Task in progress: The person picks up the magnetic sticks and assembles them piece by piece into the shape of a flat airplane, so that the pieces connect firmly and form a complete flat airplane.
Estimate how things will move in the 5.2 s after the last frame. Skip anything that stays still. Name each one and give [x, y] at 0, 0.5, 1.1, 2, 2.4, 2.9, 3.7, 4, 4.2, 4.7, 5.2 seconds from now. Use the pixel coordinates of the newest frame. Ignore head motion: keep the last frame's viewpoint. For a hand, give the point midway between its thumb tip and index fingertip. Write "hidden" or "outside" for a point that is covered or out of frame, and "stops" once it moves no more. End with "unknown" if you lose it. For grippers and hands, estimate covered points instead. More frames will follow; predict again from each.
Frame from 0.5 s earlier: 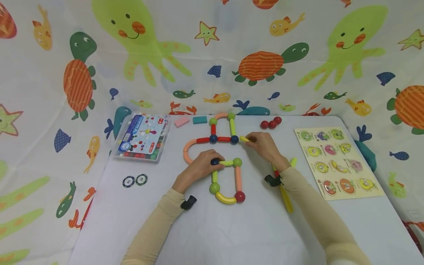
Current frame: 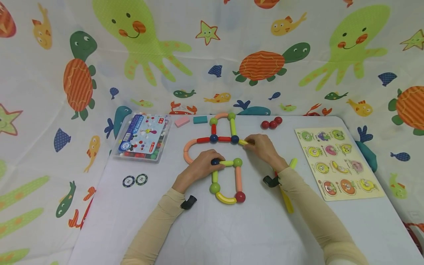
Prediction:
long yellow magnetic stick: [288, 202] [288, 202] [288, 202] [296, 186] [304, 187] [289, 149] [248, 157] [248, 159] [248, 159] [252, 158] [252, 158]
short red magnetic stick: [279, 176] [279, 176] [279, 176] [288, 175] [282, 178] stops
right hand: [241, 144] [245, 140] [287, 164] [292, 186] [299, 173] [284, 142] [244, 159] [243, 160] [243, 160] [260, 147] [281, 117]

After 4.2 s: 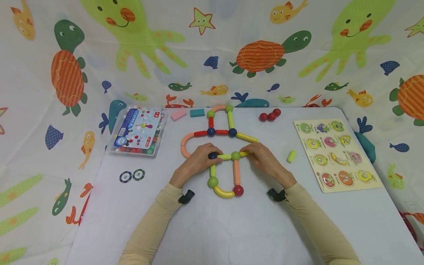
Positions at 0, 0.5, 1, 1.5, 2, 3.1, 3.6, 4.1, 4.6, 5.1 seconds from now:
red magnetic ball: [272, 117] [272, 117] [272, 117] [272, 118] [275, 120] [263, 144] stops
left hand: [219, 159] [219, 160] [219, 160] [219, 160] [219, 160] [244, 155] [244, 156] [243, 154] [245, 139] [245, 141]
right hand: [241, 154] [259, 141] [280, 110] [269, 117] [272, 119] [258, 144] stops

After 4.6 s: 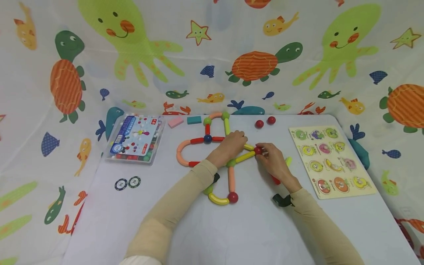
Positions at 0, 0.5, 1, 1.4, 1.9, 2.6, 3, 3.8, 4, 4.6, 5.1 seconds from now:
short red magnetic stick: [276, 180] [276, 180] [276, 180] [275, 172] [291, 181] [287, 137] [267, 141] [265, 145] stops
short lime green magnetic stick: [267, 165] [267, 165] [267, 165] [268, 163] [276, 169] stops
left hand: [241, 145] [241, 147] [241, 143] [229, 145] [215, 151] [215, 153] [214, 155] [217, 164] [217, 164] [218, 164] [221, 162]
right hand: [253, 151] [253, 150] [264, 151] [270, 175] [287, 183] [282, 139] [262, 144] [259, 147] [259, 147] [280, 140] [274, 169]

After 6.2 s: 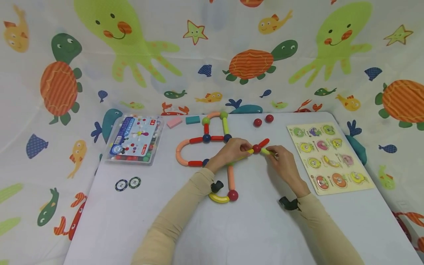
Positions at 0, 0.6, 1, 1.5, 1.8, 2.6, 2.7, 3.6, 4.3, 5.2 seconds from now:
red magnetic ball: [269, 119] [269, 119] [269, 119] [269, 119] [269, 119] [272, 116] [274, 115] [272, 137] stops
right hand: [265, 152] [263, 154] [263, 154] [283, 111] [275, 109] [270, 114] [272, 113] [270, 138] [269, 135] [255, 120]

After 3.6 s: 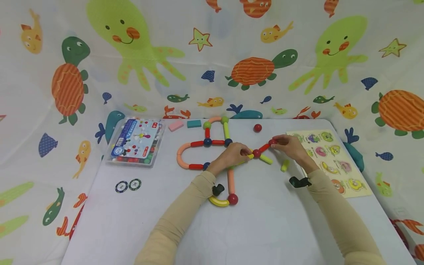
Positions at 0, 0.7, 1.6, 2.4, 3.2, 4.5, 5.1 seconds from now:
red magnetic ball: [257, 128] [257, 128] [257, 128] [261, 118] [278, 153] [278, 164] [277, 165]
left hand: [247, 157] [247, 157] [247, 157] [247, 157] [247, 157] [259, 154] [265, 162]
right hand: [270, 142] [269, 140] [256, 125] [258, 119] [275, 154] [274, 165] [274, 165]

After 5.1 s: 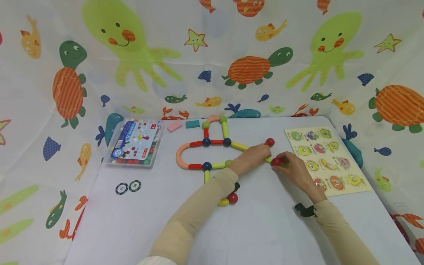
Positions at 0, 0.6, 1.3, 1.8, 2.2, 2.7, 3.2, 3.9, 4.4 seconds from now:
short lime green magnetic stick: [284, 164] [284, 164] [284, 164] [284, 164] [284, 164] [286, 163] [283, 137] [274, 146] [273, 148]
left hand: [264, 160] [265, 158] [265, 157] [265, 156] [256, 149] [232, 156] [230, 160] stops
right hand: [272, 163] [273, 163] [273, 162] [274, 159] [291, 153] [285, 162] [282, 138] [273, 146] [272, 148]

